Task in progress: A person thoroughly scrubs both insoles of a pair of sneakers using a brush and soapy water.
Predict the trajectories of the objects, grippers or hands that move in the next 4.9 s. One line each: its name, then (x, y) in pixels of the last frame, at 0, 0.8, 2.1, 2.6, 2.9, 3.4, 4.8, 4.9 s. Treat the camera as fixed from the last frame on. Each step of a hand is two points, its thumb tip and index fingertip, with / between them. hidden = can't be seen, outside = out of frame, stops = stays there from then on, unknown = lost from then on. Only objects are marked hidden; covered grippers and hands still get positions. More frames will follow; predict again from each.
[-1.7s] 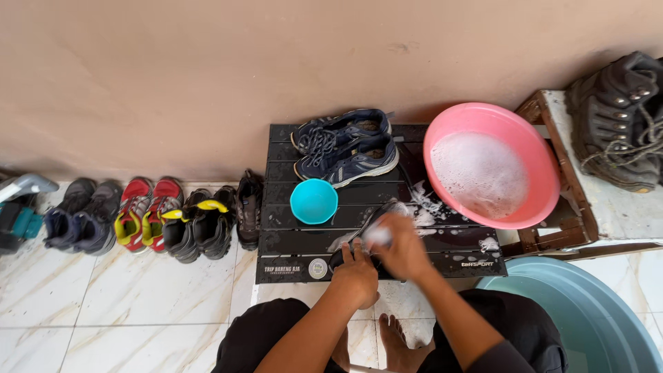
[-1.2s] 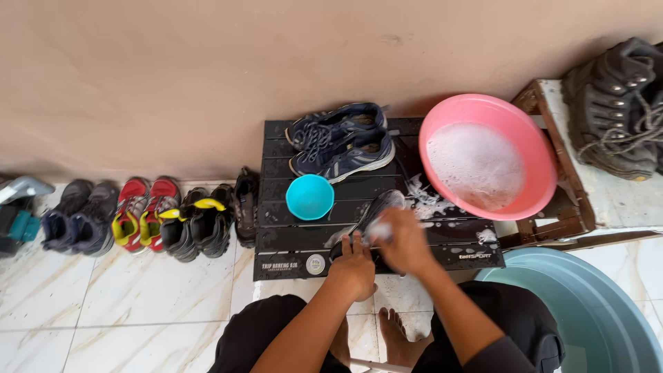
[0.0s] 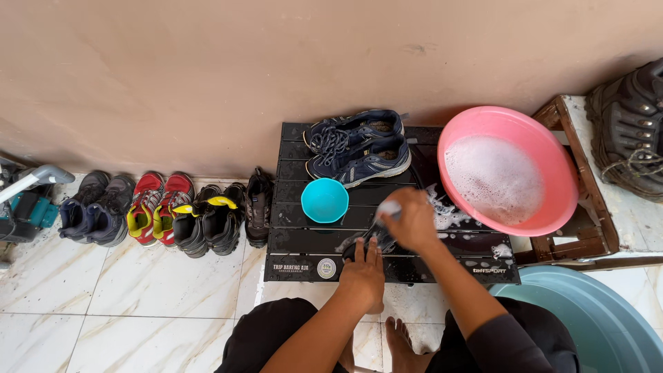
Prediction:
white scrub brush: (392, 208) (363, 245) (411, 201) (390, 218) (418, 206) (413, 210) (407, 228) (399, 236)
dark shoe insole: (377, 230) (385, 231) (389, 239) (383, 239) (388, 243) (376, 250) (378, 225) (376, 223)
left hand: (372, 309)/(378, 253) (386, 304)/(369, 288) (387, 304)/(368, 265) (375, 290)/(377, 251) (372, 300)/(370, 256) (356, 310)/(359, 259) (367, 279)/(373, 233) (371, 274)/(375, 230)
right hand: (379, 221)/(386, 206) (356, 258)/(356, 248) (394, 209)/(409, 201) (379, 228)/(391, 216) (406, 207)/(421, 203) (400, 213)/(414, 203) (403, 237)/(408, 231) (395, 243)/(399, 237)

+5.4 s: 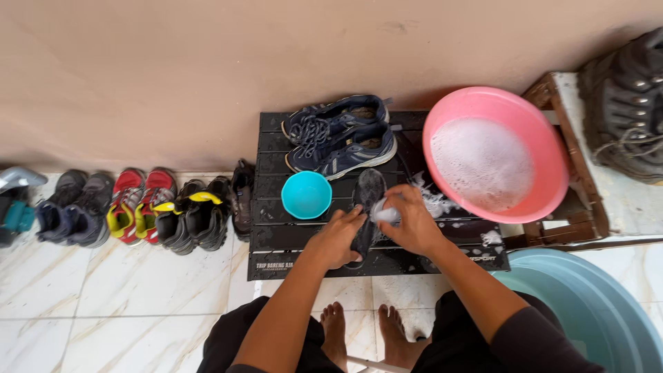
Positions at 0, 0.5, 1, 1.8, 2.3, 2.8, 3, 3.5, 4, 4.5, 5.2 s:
white scrub brush: (386, 214) (380, 218) (383, 216) (385, 214) (373, 241) (369, 246) (366, 252) (374, 233) (390, 210) (396, 200) (407, 197)
dark shoe insole: (366, 216) (368, 211) (366, 209) (367, 209) (372, 209) (369, 210) (370, 209) (367, 209) (368, 209) (369, 201) (358, 229)
left hand: (358, 259)/(363, 215) (349, 267)/(362, 213) (348, 266)/(361, 213) (341, 257)/(360, 217) (351, 258)/(364, 217) (351, 260)/(362, 218) (352, 259)/(362, 218) (349, 264)/(362, 215) (352, 260)/(362, 216) (368, 237)/(350, 193) (360, 211)/(344, 177)
right hand: (381, 225)/(387, 214) (377, 227)/(381, 221) (377, 226)/(381, 219) (379, 223)/(384, 216) (368, 255)/(368, 240) (364, 259)/(363, 246) (368, 255)/(367, 242) (371, 244)/(372, 233) (387, 220)/(391, 209) (383, 204)/(392, 197) (394, 200)/(401, 192)

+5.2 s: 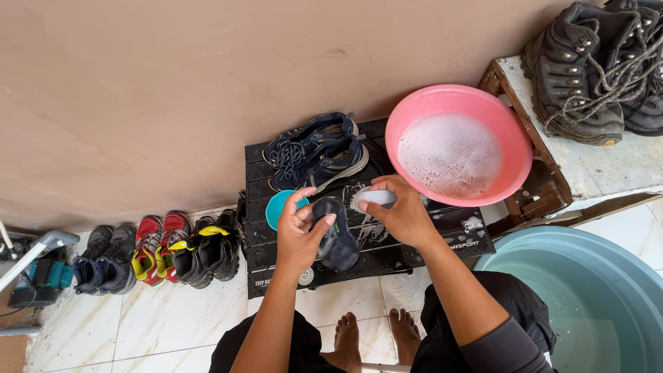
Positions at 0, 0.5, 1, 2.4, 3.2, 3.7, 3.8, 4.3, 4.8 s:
white scrub brush: (374, 198) (429, 154) (436, 155) (362, 208) (379, 204) (381, 217) (369, 240) (364, 233) (364, 234)
dark shoe insole: (335, 234) (340, 226) (347, 247) (338, 249) (347, 246) (345, 246) (344, 251) (339, 246) (340, 246)
left hand: (334, 218)/(315, 189) (356, 258)/(351, 222) (345, 275)/(366, 244) (353, 292)/(355, 247) (367, 284)/(358, 249) (358, 280)/(357, 251) (359, 282)/(355, 251) (353, 282)/(352, 251) (355, 279)/(353, 250)
right hand: (362, 202)/(369, 194) (417, 160)/(429, 147) (422, 159)/(435, 159) (353, 218)/(358, 207) (372, 209)/(378, 202) (374, 226)/(384, 223) (363, 253)/(371, 246) (359, 245)/(360, 234) (359, 247)/(363, 238)

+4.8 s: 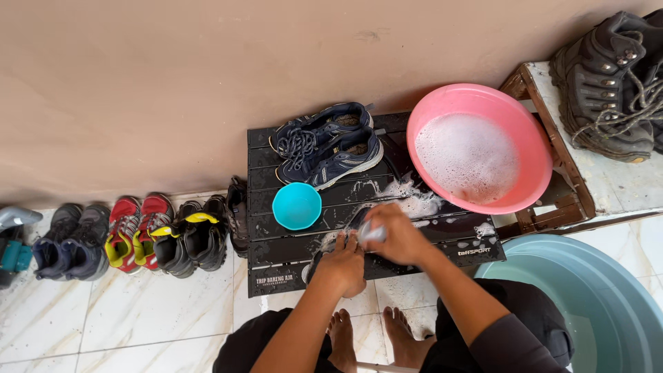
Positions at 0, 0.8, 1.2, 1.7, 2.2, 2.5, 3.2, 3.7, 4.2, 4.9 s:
white scrub brush: (373, 233) (384, 199) (393, 204) (391, 202) (344, 248) (350, 233) (335, 253) (372, 202) (371, 208) (387, 192)
dark shoe insole: (346, 243) (348, 239) (352, 240) (358, 232) (359, 229) (357, 231) (359, 225) (359, 227) (360, 232) (366, 228)
left hand: (361, 279)/(358, 248) (356, 278)/(357, 247) (331, 264)/(338, 238) (351, 287)/(351, 253) (340, 324)/(347, 269) (341, 324)/(346, 275) (354, 329)/(351, 274) (363, 326)/(352, 274) (338, 271)/(329, 244) (335, 268)/(340, 241)
right hand: (367, 246)/(372, 237) (375, 206)/(383, 194) (384, 210)/(396, 202) (387, 216)/(393, 184) (343, 262)/(329, 234) (352, 244)/(340, 217) (334, 270)/(320, 241) (366, 211)/(365, 183) (364, 221)/(366, 191) (383, 198)/(385, 170)

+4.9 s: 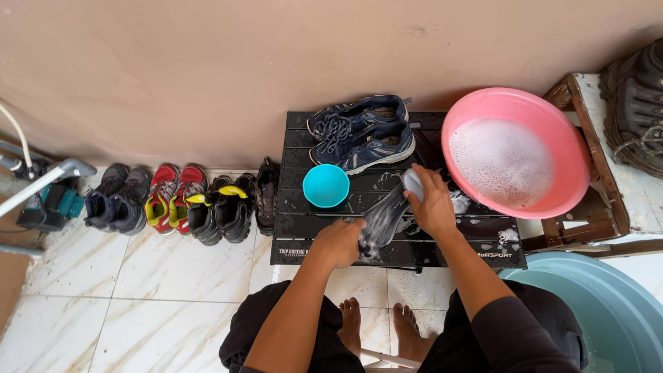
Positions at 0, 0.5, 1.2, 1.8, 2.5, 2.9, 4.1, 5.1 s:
white scrub brush: (413, 184) (397, 211) (378, 236) (417, 204) (431, 193) (428, 193) (433, 185) (420, 204)
dark shoe insole: (388, 214) (389, 213) (389, 205) (392, 205) (384, 218) (383, 223) (361, 232) (350, 227)
left hand: (353, 247)/(361, 224) (350, 227)/(364, 197) (349, 227)/(366, 199) (374, 241)/(384, 218) (416, 259)/(406, 234) (424, 259)/(417, 242) (417, 218)/(403, 222) (377, 246)/(385, 221)
right hand: (408, 190)/(414, 163) (394, 223)/(392, 197) (379, 249)/(372, 226) (406, 215)/(414, 185) (417, 202)/(432, 171) (413, 203)/(428, 172) (418, 196)/(435, 164) (415, 215)/(418, 187)

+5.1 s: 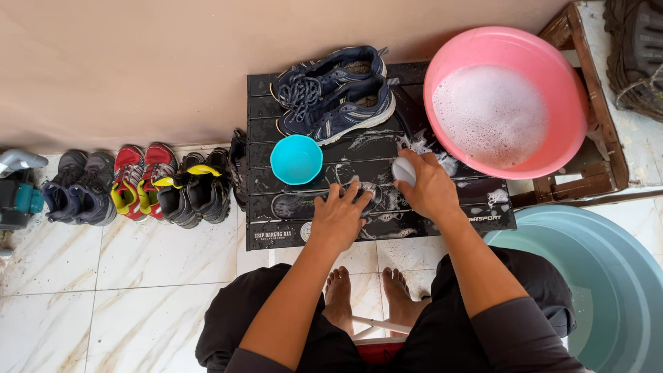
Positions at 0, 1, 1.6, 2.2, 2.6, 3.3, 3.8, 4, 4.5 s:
white scrub brush: (404, 173) (387, 185) (377, 201) (386, 180) (382, 188) (402, 164) (388, 178) (388, 177) (370, 192)
left hand: (361, 222)/(368, 194) (342, 229)/(357, 203) (339, 230)/(356, 202) (337, 229)/(355, 203) (336, 229)/(355, 201) (345, 237)/(358, 203) (366, 215)/(360, 203) (358, 229)/(365, 204) (363, 243)/(367, 212)
right hand: (399, 185)/(401, 154) (375, 212)/(395, 171) (364, 225)/(382, 179) (372, 199)/(397, 159) (367, 213)/(390, 173) (382, 181)/(414, 139) (399, 194)/(382, 151) (398, 191)/(379, 153) (372, 203)/(353, 176)

